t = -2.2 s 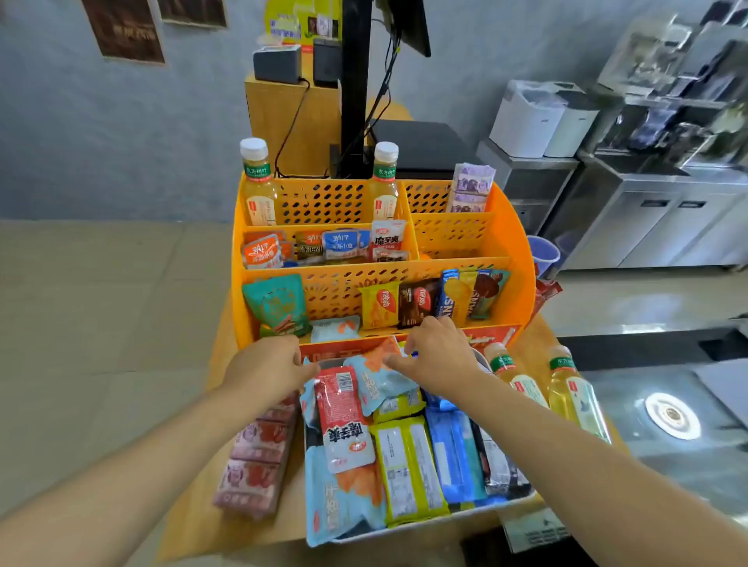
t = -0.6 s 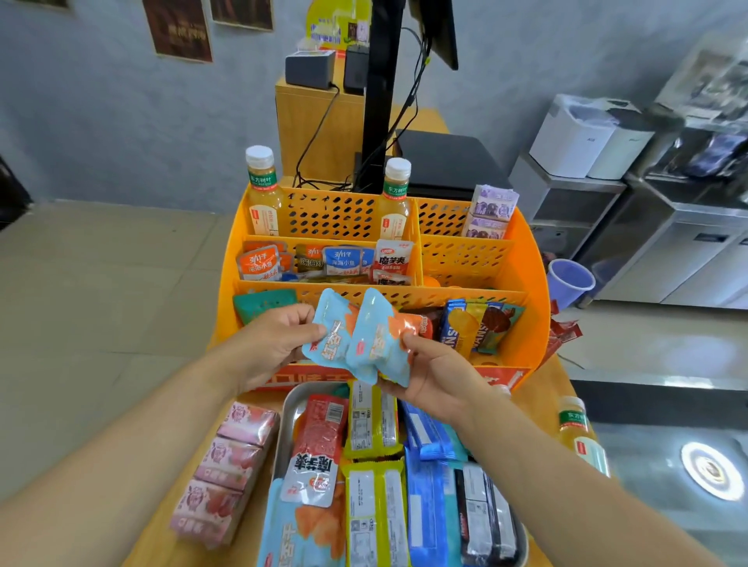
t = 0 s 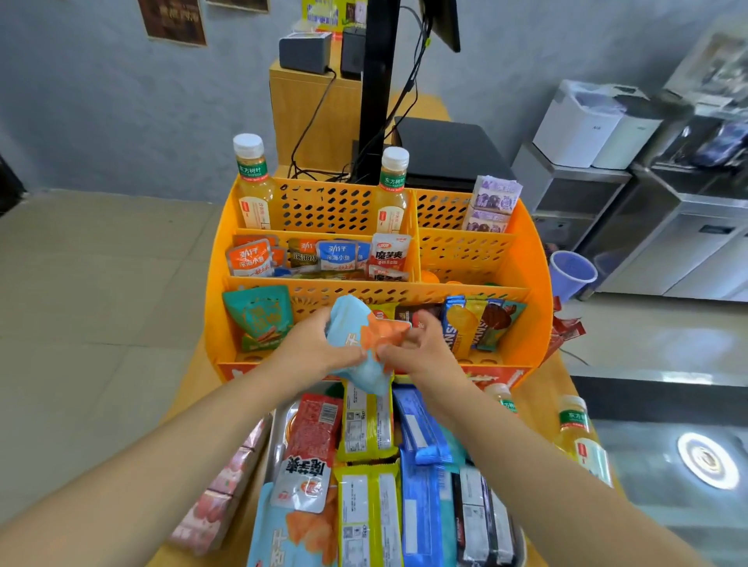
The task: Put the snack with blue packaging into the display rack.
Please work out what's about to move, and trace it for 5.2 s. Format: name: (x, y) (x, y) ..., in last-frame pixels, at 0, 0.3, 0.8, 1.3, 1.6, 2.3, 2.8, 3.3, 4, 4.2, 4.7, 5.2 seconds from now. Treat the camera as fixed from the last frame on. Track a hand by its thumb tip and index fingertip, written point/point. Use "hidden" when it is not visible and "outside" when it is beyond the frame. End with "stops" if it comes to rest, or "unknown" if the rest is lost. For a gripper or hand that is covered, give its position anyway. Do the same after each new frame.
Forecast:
light blue snack pouch: (363, 343) (375, 359) (430, 317) (423, 315) (416, 309) (440, 322) (427, 323) (391, 317) (334, 342) (337, 344) (325, 340) (318, 344)
light blue snack pouch: (337, 327) (360, 339) hidden hidden hidden hidden hidden hidden hidden hidden hidden hidden
light blue snack pouch: hidden hidden (337, 348) (335, 349) (337, 347) (343, 347) (333, 348) (333, 326) (319, 321) (320, 314) stops
left hand: (366, 351)/(353, 321) (373, 375)/(374, 346) (300, 345)/(340, 344) (300, 357)/(321, 362) (298, 357)/(317, 360) (308, 352)/(344, 358) (299, 351)/(325, 358) (305, 313)/(315, 312) (290, 320)/(301, 297) (283, 334)/(290, 315) (306, 345)/(305, 330) (302, 353)/(301, 345)
right hand: (374, 351)/(401, 317) (381, 389)/(371, 342) (424, 336)/(436, 311) (417, 333)/(429, 308) (412, 327)/(425, 303) (434, 344)/(446, 315) (422, 343)/(436, 315) (386, 339)/(400, 312) (340, 355)/(350, 340) (341, 354)/(354, 350) (330, 353)/(346, 348) (342, 354)/(339, 351)

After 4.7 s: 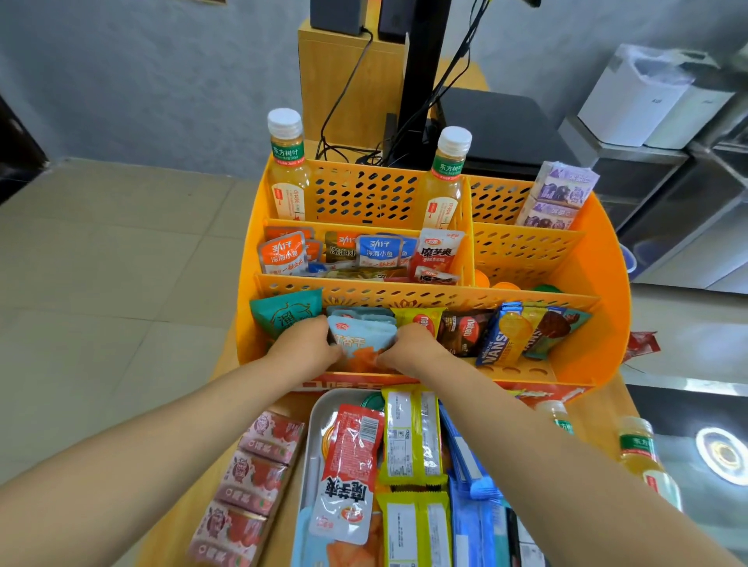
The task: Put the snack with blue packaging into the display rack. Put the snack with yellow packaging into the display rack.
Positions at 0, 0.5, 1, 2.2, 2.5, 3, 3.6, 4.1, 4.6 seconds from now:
light blue snack pouch: (337, 551) (337, 551) (337, 551) (318, 436) (353, 344) (350, 354) stops
yellow wafer pack: (415, 531) (415, 531) (415, 531) (415, 531) (415, 531) (415, 531) (415, 531) (415, 531) (438, 560)
left hand: (340, 347)/(339, 330) (337, 356)/(335, 347) (324, 441)/(323, 438) (307, 335)/(313, 359) (334, 339)/(328, 333) (333, 353)/(319, 359) (336, 363)/(329, 361) (367, 431)/(358, 396) outside/(420, 476)
right hand: (368, 358)/(384, 351) (381, 360)/(377, 356) (378, 411)/(362, 402) (342, 402)/(341, 404) (384, 320)/(381, 321) (386, 352)/(384, 345) (380, 357)/(379, 363) (501, 392)/(497, 381) (465, 496)/(470, 416)

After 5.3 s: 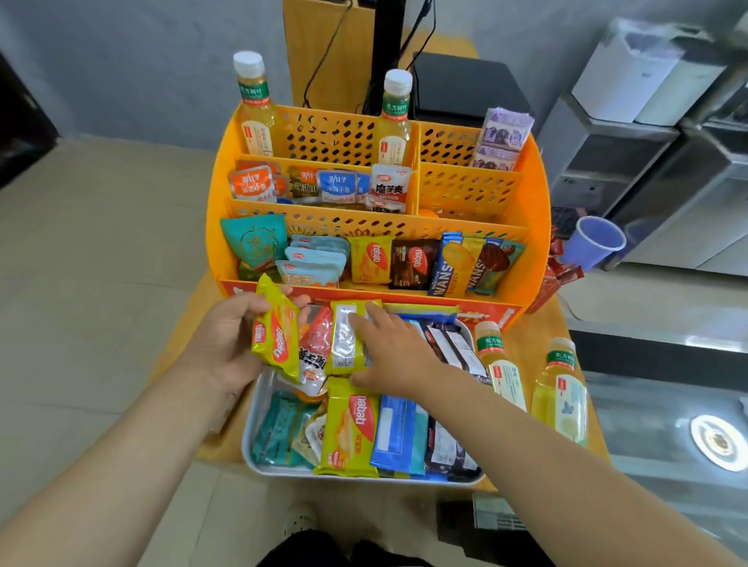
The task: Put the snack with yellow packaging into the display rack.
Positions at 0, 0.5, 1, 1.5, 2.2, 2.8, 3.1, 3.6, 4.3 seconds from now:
yellow wafer pack: (276, 329) (259, 321) (295, 325) (297, 320) (303, 321) (374, 311) (368, 290) (352, 301) (329, 316)
yellow wafer pack: (351, 337) (366, 286) (356, 313) (334, 301) (333, 306) (397, 280) (399, 277) (317, 344) (332, 328)
yellow wafer pack: (349, 428) (349, 428) (349, 428) (349, 428) (349, 428) (353, 430) (342, 371) (284, 345) (326, 304)
left hand: (275, 307)/(297, 293) (262, 297)/(279, 296) (276, 281)/(300, 297) (307, 277)/(316, 277) (333, 304)/(323, 285) (348, 382)/(350, 370) (322, 336)/(325, 339) (307, 283)/(312, 302) (326, 345)/(326, 300)
right hand: (350, 376)/(352, 310) (380, 288)/(378, 294) (362, 287)/(359, 299) (343, 315)/(353, 312) (331, 288)/(349, 262) (386, 287)/(399, 276) (386, 288)/(390, 275) (334, 327)/(297, 319) (331, 344)/(340, 308)

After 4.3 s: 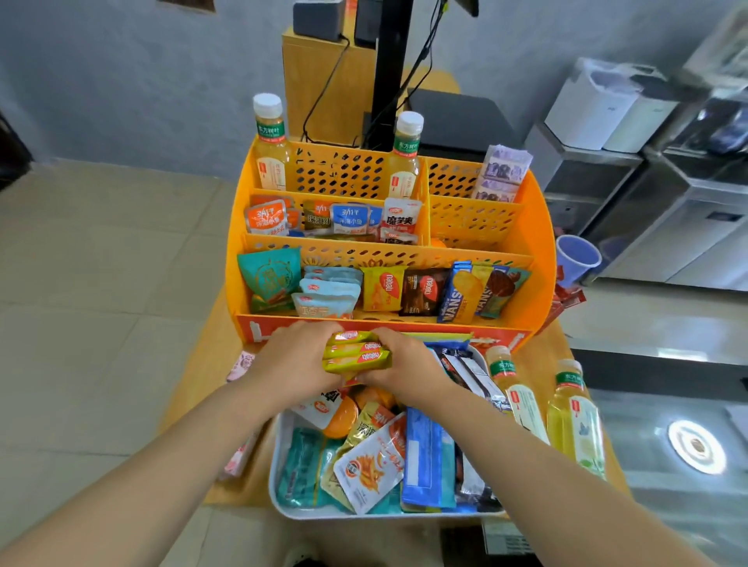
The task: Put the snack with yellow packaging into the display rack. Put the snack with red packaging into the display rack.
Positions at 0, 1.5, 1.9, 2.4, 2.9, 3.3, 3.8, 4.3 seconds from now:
yellow wafer pack: (354, 350) (384, 290) stops
yellow wafer pack: (356, 361) (385, 306) stops
yellow wafer pack: (352, 338) (382, 282) stops
red and white snack packet: (319, 408) (319, 408) (319, 408) (319, 408) (319, 408) (340, 370) (354, 332) (376, 306)
left hand: (352, 379)/(348, 333) (315, 303)/(291, 301) (322, 312)/(308, 315) (324, 310)/(302, 317) (320, 305)/(296, 299) (354, 404)/(325, 347) (337, 317)/(349, 328) (363, 308)/(360, 310)
right hand: (355, 377)/(361, 341) (387, 312)/(385, 277) (391, 308)/(412, 278) (385, 308)/(406, 291) (405, 307)/(410, 291) (401, 334)/(392, 330) (367, 338)/(360, 332) (371, 318)/(371, 305)

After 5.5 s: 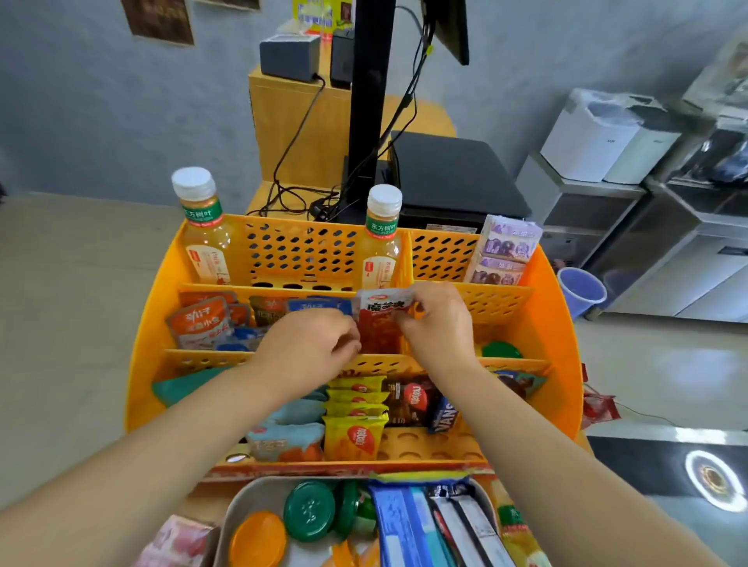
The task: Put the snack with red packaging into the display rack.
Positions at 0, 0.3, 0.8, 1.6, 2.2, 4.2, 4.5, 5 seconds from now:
red and white snack packet: hidden hidden (336, 335) (374, 280) (368, 323) (378, 327) stops
bunch of gold and white snack sachets: hidden hidden hidden hidden hidden (328, 341) (318, 337) (310, 339)
left hand: (359, 339)/(359, 336) (380, 371)/(361, 364) (326, 320)/(328, 335) (331, 292)/(333, 280) (357, 374)/(356, 352) (286, 333)/(285, 331) (282, 337)/(283, 333) (262, 340)/(281, 341)
right hand: (394, 309)/(399, 297) (395, 318)/(408, 300) (395, 305)/(402, 305) (417, 269)/(414, 266) (386, 317)/(387, 315) (385, 314)/(401, 272) (385, 317)/(399, 272) (394, 316)/(416, 269)

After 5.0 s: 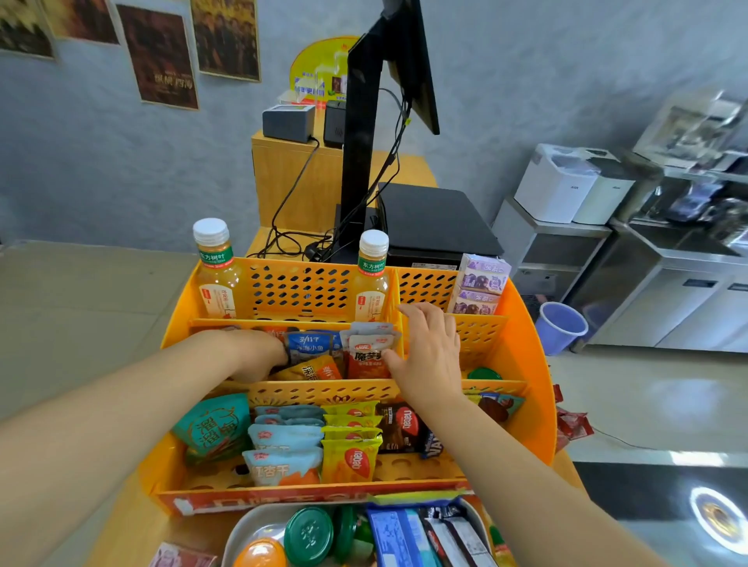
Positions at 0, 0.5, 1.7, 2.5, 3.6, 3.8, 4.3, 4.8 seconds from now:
red and white snack packet: hidden hidden (321, 409) (387, 328) (366, 354) stops
bunch of gold and white snack sachets: (307, 369) (307, 364) (285, 431) (316, 539) (309, 537) stops
left hand: (264, 371)/(280, 372) (273, 379)/(268, 381) (295, 458)/(305, 462) (289, 553)/(289, 524) (347, 364)/(335, 383) (353, 360)/(346, 375) (359, 369)/(355, 379) (364, 369)/(357, 383)
right hand: (385, 344)/(403, 302) (397, 348)/(415, 309) (339, 374)/(345, 394) (398, 340)/(396, 317) (371, 342)/(377, 329) (381, 337)/(378, 333) (386, 344)/(386, 318) (383, 347)/(390, 310)

